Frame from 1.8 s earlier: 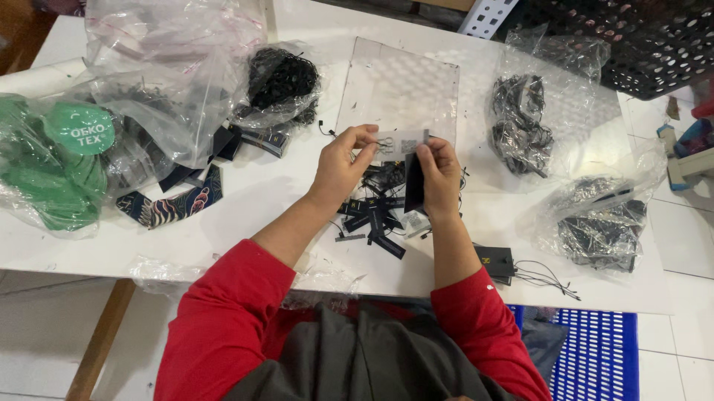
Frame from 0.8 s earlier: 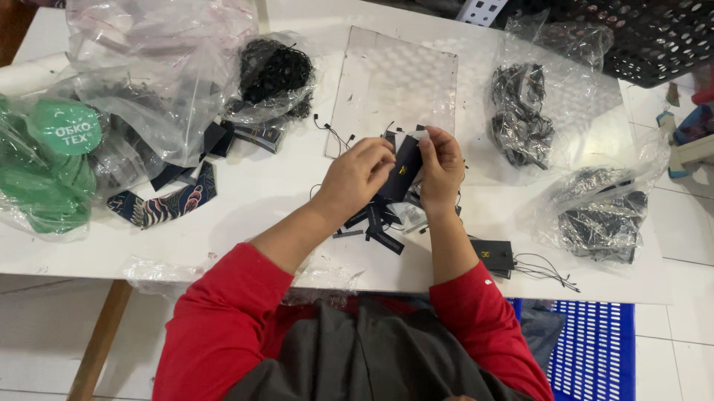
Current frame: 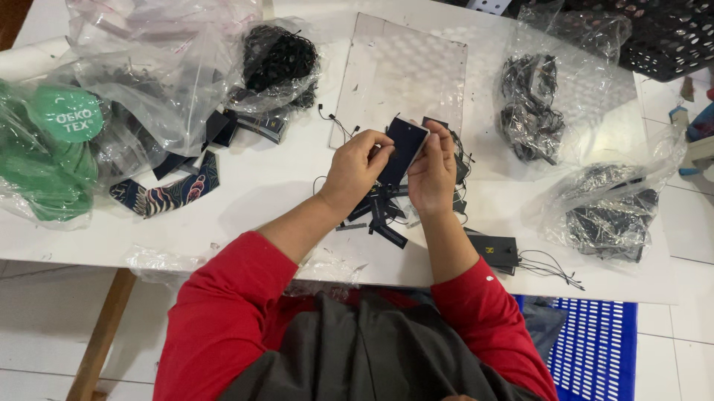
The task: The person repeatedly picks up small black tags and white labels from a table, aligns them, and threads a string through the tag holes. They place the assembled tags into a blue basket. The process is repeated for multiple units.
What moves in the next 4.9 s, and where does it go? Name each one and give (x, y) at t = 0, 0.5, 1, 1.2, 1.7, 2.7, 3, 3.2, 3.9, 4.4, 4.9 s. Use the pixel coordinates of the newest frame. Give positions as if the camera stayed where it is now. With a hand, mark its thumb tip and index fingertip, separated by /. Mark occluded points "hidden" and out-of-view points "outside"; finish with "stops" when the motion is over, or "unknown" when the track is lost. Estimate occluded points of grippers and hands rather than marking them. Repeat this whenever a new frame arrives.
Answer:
black hang tag set with gold logo: (402, 150) (393, 159) (392, 160) (393, 160) (388, 154) (378, 155) stops
right hand: (434, 140)/(430, 128) (405, 146)/(416, 132) (411, 143)/(420, 130) (407, 145)/(417, 132) (393, 155)/(403, 138) (390, 149)/(390, 137) (388, 149)/(388, 135) (385, 148)/(383, 133) (394, 146)/(397, 132) (389, 149)/(390, 133) (396, 145)/(403, 137)

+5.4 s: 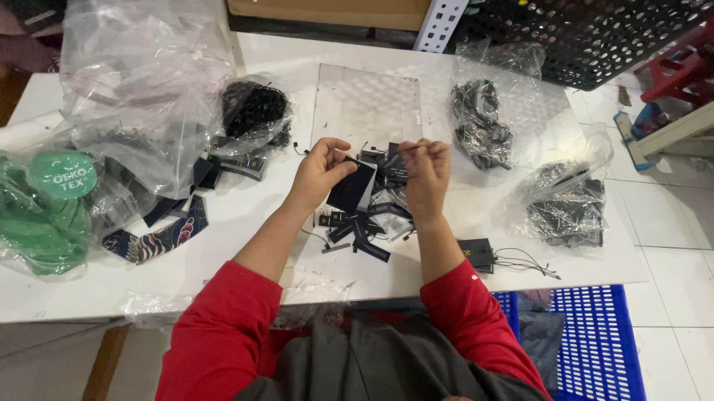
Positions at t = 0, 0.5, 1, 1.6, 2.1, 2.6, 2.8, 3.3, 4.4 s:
black hang tag set with gold logo: (350, 186) (368, 194) (469, 245) (449, 236) stops
thin black tag string: (385, 154) (454, 179) (530, 258) (515, 257) stops
thin black tag string: hidden hidden hidden hidden (360, 154) (349, 126) (318, 154) (305, 154) hidden
left hand: (352, 167)/(347, 149) (371, 173)/(372, 162) (475, 233)/(481, 224) (340, 194)/(344, 180) (329, 179)/(329, 178) (309, 147)/(309, 138) (318, 160)/(313, 142) (307, 157)/(308, 146) (319, 156)/(325, 151)
right hand: (421, 150)/(430, 151) (506, 181)/(520, 186) (576, 273)/(582, 274) (468, 201)/(471, 195) (365, 149)/(366, 146) (366, 120)/(370, 115) (330, 153)/(333, 148) (367, 197)/(370, 178) (361, 171)/(361, 164)

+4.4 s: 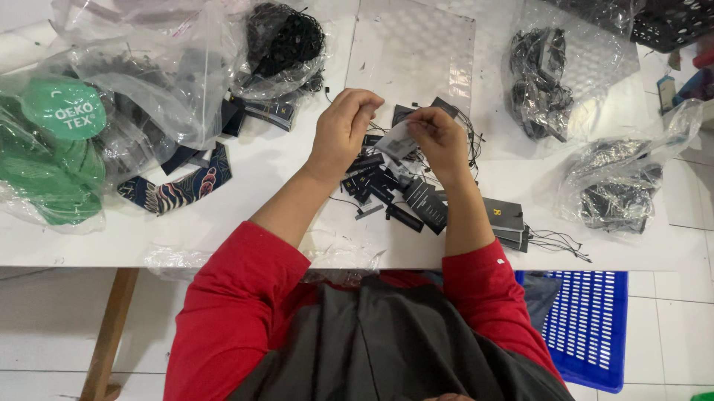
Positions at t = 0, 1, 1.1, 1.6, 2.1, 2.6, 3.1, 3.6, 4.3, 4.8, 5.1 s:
white translucent QR code label: (398, 140) (382, 112) (381, 109) (362, 117) (359, 111) (356, 73) (351, 72) (357, 79) (351, 80) (363, 87) (364, 91)
black hang tag with gold logo: (404, 116) (404, 116) (404, 116) (404, 133) (401, 124) (431, 112) (424, 110) (439, 94) (438, 124) stops
white translucent discount label: hidden hidden hidden hidden hidden hidden hidden hidden hidden (418, 92) (418, 129)
left hand: (372, 106)/(379, 101) (363, 101)/(368, 97) (362, 101)/(367, 96) (351, 111)/(354, 109) (348, 108)/(353, 106) (334, 79)/(339, 70) (325, 78)/(331, 70) (334, 80)/(340, 74) (329, 81)/(333, 72) (340, 89)/(346, 81) (342, 89)/(348, 82)
right hand: (409, 126)/(411, 118) (394, 137)/(403, 119) (389, 140)/(408, 106) (395, 140)/(408, 113) (419, 128)/(429, 122) (455, 108)/(475, 92) (430, 111)/(460, 88) (464, 104)/(479, 93) (358, 190)/(356, 180) (429, 115)/(427, 99) (421, 118)/(415, 107)

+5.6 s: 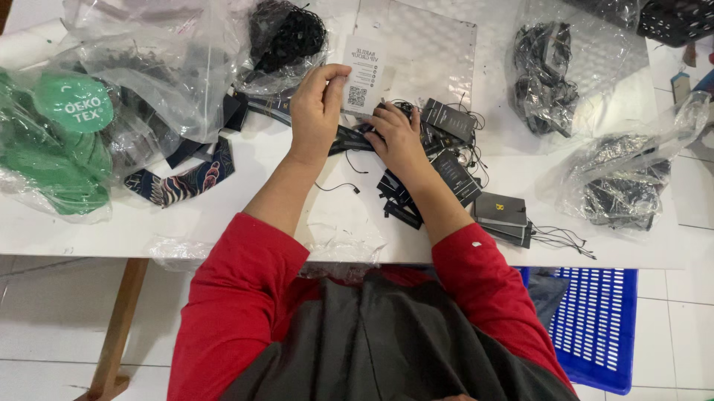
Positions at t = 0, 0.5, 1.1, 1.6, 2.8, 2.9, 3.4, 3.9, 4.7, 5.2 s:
white translucent QR code label: (361, 78) (363, 85) (369, 90) (398, 109) (396, 108) (393, 104) (372, 87) (362, 82) (410, 132) (409, 136)
white translucent discount label: hidden hidden (424, 120) (461, 100) (453, 96) (451, 96) (450, 111) (479, 118) stops
left hand: (338, 77)/(343, 69) (340, 82)/(346, 73) (348, 89)/(353, 79) (376, 102)/(384, 96) (374, 104)/(380, 98) (370, 101)/(377, 93) (349, 88)/(355, 79) (339, 85)/(345, 79) (385, 128)/(395, 121) (389, 132)/(399, 124)
right hand: (369, 134)/(371, 113) (360, 139)/(358, 126) (437, 104)/(436, 82) (463, 97)/(428, 82) (436, 100)/(435, 94) (441, 100)/(443, 98) (462, 100)/(478, 88) (410, 170)/(419, 144) (440, 127)/(446, 112) (435, 126)/(436, 112)

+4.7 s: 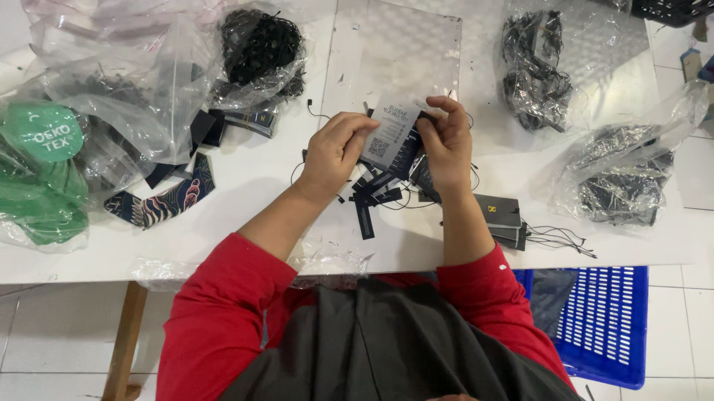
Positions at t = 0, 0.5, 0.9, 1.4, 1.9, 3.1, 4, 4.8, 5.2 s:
white translucent QR code label: (390, 131) (390, 136) (399, 129) (379, 123) (376, 116) (388, 116) hidden hidden hidden
black hang tag with white text: (408, 153) (406, 153) (417, 148) (409, 130) (409, 128) (385, 129) (388, 135) (387, 133) (383, 126)
left hand: (363, 130)/(372, 122) (367, 134)/(377, 125) (350, 116)/(356, 105) (365, 126)/(362, 122) (362, 120)/(359, 118) (387, 144)/(377, 140) (367, 126)/(372, 114) (382, 122)/(387, 114) (382, 122)/(378, 117)
right hand: (424, 123)/(428, 107) (418, 122)/(418, 108) (431, 115)/(434, 103) (430, 118)/(432, 100) (432, 114)/(440, 93) (419, 121)/(411, 103) (403, 123)/(402, 113) (384, 132)/(388, 119) (384, 132)/(391, 116)

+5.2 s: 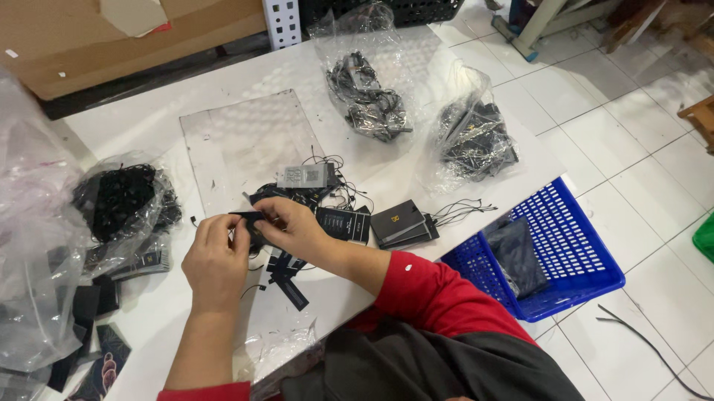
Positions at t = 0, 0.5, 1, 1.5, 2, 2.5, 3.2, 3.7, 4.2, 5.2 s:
white translucent QR code label: hidden hidden hidden hidden hidden (254, 234) (260, 212) (261, 213) (259, 218) (252, 235)
black hang tag with white text: (249, 223) (247, 224) (245, 223) (239, 227) (240, 221) (237, 218) (244, 217) (236, 217) stops
right hand: (257, 225)/(256, 210) (252, 232)/(248, 215) (253, 230)/(247, 215) (250, 232)/(240, 219) (251, 229)/(243, 215) (253, 226)/(245, 215) (264, 214)/(256, 207) (267, 218)/(256, 208) (262, 220)/(250, 210) (258, 216)/(255, 219)

